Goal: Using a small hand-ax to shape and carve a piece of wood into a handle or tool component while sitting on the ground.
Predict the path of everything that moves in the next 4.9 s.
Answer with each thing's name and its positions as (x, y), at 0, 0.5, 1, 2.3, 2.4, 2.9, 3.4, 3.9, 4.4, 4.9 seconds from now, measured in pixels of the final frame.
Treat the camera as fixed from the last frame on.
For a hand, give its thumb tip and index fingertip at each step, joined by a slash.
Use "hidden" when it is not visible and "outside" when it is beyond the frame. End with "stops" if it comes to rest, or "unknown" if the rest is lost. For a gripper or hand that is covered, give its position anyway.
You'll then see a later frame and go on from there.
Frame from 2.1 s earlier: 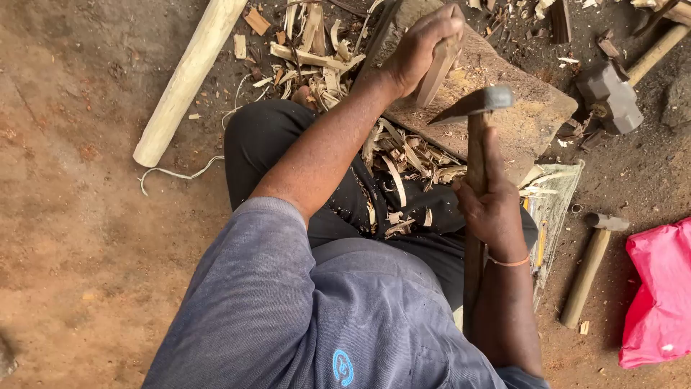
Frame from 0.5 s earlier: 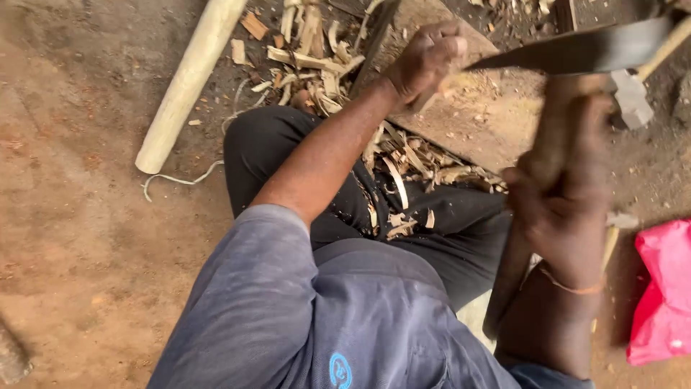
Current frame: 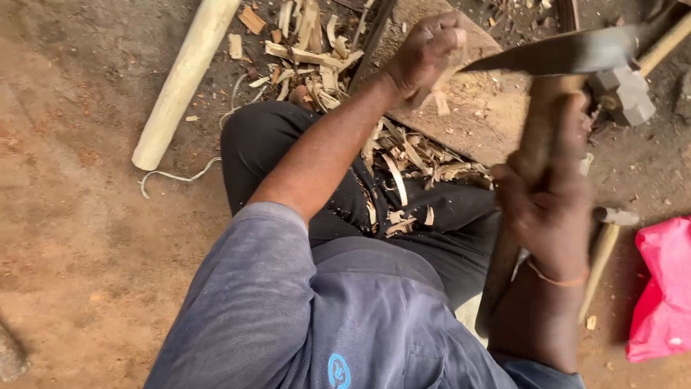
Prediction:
small hand adze with wooden handle: (540, 130) (518, 140) (515, 142) (478, 163) (477, 163) (481, 155) (515, 142) (514, 138) (528, 131) (601, 141)
left hand: (460, 41)/(452, 48) (458, 44)/(452, 51) (459, 37)/(459, 36) (435, 4)/(457, 32) (443, 9)/(454, 37) (451, 23)/(454, 48) (458, 50)/(453, 63) (456, 44)/(453, 53) (460, 50)/(457, 60) (457, 47)/(457, 59)
right hand: (511, 177)/(589, 121) (489, 177)/(545, 114) (486, 188)/(535, 120) (458, 186)/(500, 141) (457, 183)/(504, 135) (463, 185)/(502, 126) (487, 182)/(548, 110) (496, 178)/(553, 115) (492, 163)/(555, 96) (549, 192)/(571, 172)

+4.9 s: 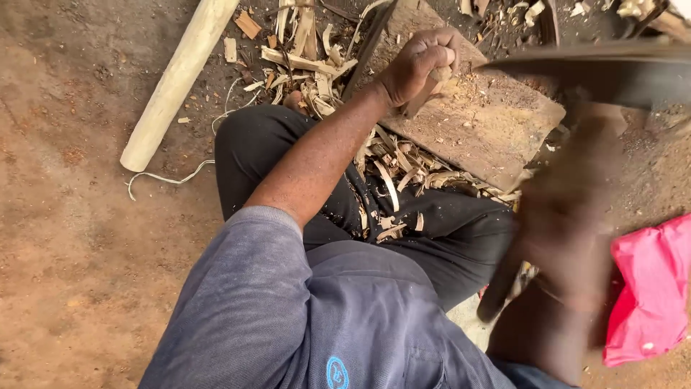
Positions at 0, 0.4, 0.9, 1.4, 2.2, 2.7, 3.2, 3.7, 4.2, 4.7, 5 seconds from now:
small hand adze with wooden handle: (583, 146) (606, 276) (591, 278) (579, 257) (471, 168) (458, 149) (452, 151) (459, 153) (526, 162) (458, 159) (470, 149)
short carved wooden piece: (428, 90) (426, 89) (431, 86) (430, 91) (434, 85) (439, 85) (436, 85) (438, 88) (430, 86) (424, 74) (422, 81)
left hand: (448, 54)/(448, 66) (447, 52)/(446, 63) (452, 52)/(451, 63) (447, 51)/(447, 62) (456, 51)/(456, 48) (460, 64)/(450, 68) (457, 65)/(447, 67) (461, 67)/(449, 71) (450, 56)/(443, 61) (441, 20)/(444, 43) (444, 39)/(444, 50)
right hand: (535, 194)/(555, 175) (525, 192)/(589, 147) (507, 192)/(559, 150) (587, 233)/(570, 238) (452, 193)/(493, 140) (448, 187)/(475, 124) (464, 184)/(514, 127) (445, 182)/(478, 127) (493, 188)/(576, 135) (439, 189)/(475, 135) (458, 186)/(488, 120)

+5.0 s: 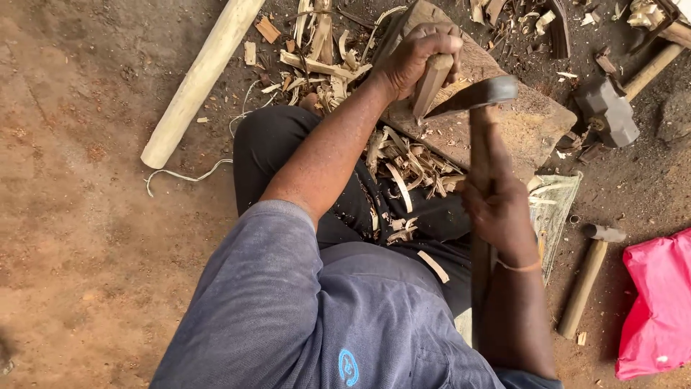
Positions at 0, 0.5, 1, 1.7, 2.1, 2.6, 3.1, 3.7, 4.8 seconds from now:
small hand adze with wooden handle: (479, 151) (534, 127) (546, 126) (641, 205) (473, 144) (597, 156) (604, 155) (487, 134) (470, 141)
left hand: (455, 44)/(454, 55) (459, 59)/(447, 65) (459, 60)/(448, 67) (460, 53)/(449, 62) (446, 54)/(448, 73) (456, 63)/(447, 70) (459, 64)/(448, 71) (457, 61)/(448, 70) (458, 52)/(451, 59)
right hand: (467, 188)/(498, 123) (495, 175)/(557, 108) (532, 173)/(625, 120) (577, 199)/(661, 140) (462, 169)/(502, 105) (539, 199)/(643, 151) (552, 196)/(625, 158) (514, 185)/(583, 122) (467, 173)/(498, 114)

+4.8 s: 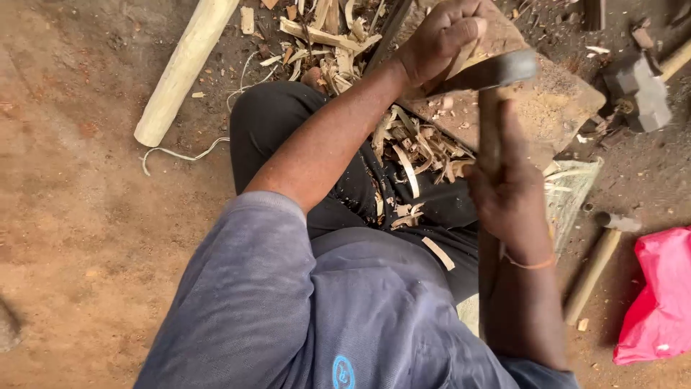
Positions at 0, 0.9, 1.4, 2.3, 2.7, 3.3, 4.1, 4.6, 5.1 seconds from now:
small hand adze with wooden handle: (490, 130) (475, 139) (572, 143) (491, 143) (490, 150) (617, 144) (580, 135) (608, 128) (588, 120)
short carved wooden piece: (455, 63) (457, 70) (454, 61) (446, 53) (446, 51) (449, 64) (445, 68) (444, 67) (449, 62)
left hand: (482, 25)/(473, 33) (483, 34)/(471, 46) (484, 28)/(476, 34) (473, 10)/(474, 8) outside/(470, 15) (475, 26)/(471, 36) (475, 31)/(468, 35) (476, 27)/(468, 34) (477, 21)/(474, 31)
right hand: (484, 164)/(525, 101) (464, 174)/(490, 116) (521, 196)/(605, 142) (463, 173)/(507, 119) (462, 181)/(512, 131) (549, 193)/(688, 143) (516, 189)/(590, 119) (550, 171)/(657, 112) (540, 174)/(645, 110)

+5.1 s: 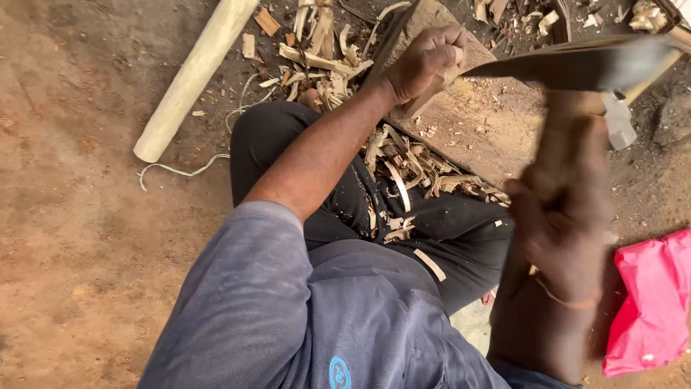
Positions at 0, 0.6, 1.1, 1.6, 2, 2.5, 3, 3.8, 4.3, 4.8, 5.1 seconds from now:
small hand adze with wooden handle: (559, 140) (632, 217) (627, 202) (610, 185) (511, 141) (502, 143) (502, 151) (481, 167) (484, 167) (503, 177) (478, 175)
short carved wooden piece: (433, 89) (431, 93) (431, 91) (431, 88) (431, 87) (433, 83) (435, 84) (433, 73) (435, 80) (430, 51) (441, 71)
left hand: (457, 53)/(454, 61) (459, 58)/(452, 63) (456, 53)/(452, 61) (454, 49)/(450, 57) (455, 47)/(448, 54) (454, 41)/(453, 50) (456, 54)/(452, 58) (458, 15)/(443, 35) (469, 35)/(443, 38) outside/(450, 14) (454, 9)/(462, 39)
right hand: (520, 189)/(607, 131) (551, 218)/(599, 187) (527, 210)/(603, 164) (534, 203)/(623, 148) (484, 178)/(540, 122) (477, 184)/(526, 119) (480, 189)/(531, 136) (459, 192)/(503, 144) (462, 188)/(503, 143) (477, 202)/(526, 148) (457, 207)/(499, 164)

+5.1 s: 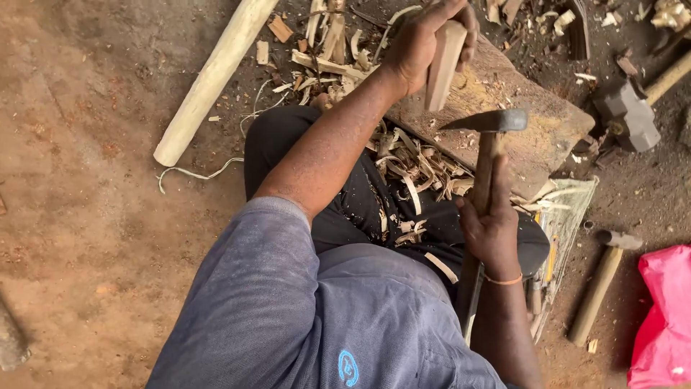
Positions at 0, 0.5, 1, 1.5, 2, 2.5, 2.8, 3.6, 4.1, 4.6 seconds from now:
small hand adze with wooden handle: (485, 170) (509, 124) (486, 125) (506, 141) (508, 141) (510, 143) (512, 140) (662, 211) (512, 140) (517, 127)
short carved wooden piece: (445, 65) (406, 65) (409, 63) (445, 90) (438, 88) (445, 87) (441, 88) (443, 91) (442, 83) (440, 82)
left hand: (457, 3)/(466, 32) (390, 26)/(395, 32) (413, 18)/(430, 31) (471, 56)/(463, 64) (465, 44)/(459, 51) (471, 47)/(470, 57) (469, 50)/(463, 55) (473, 55)/(463, 63) (462, 41)/(458, 58) (463, 41)/(465, 54)
right hand: (463, 203)/(506, 158) (482, 166)/(532, 90) (464, 171)/(503, 100) (484, 183)/(534, 116) (476, 174)/(532, 118) (478, 176)/(541, 124) (487, 176)/(554, 118) (538, 201)/(592, 152) (484, 171)/(544, 115) (492, 177)/(538, 102)

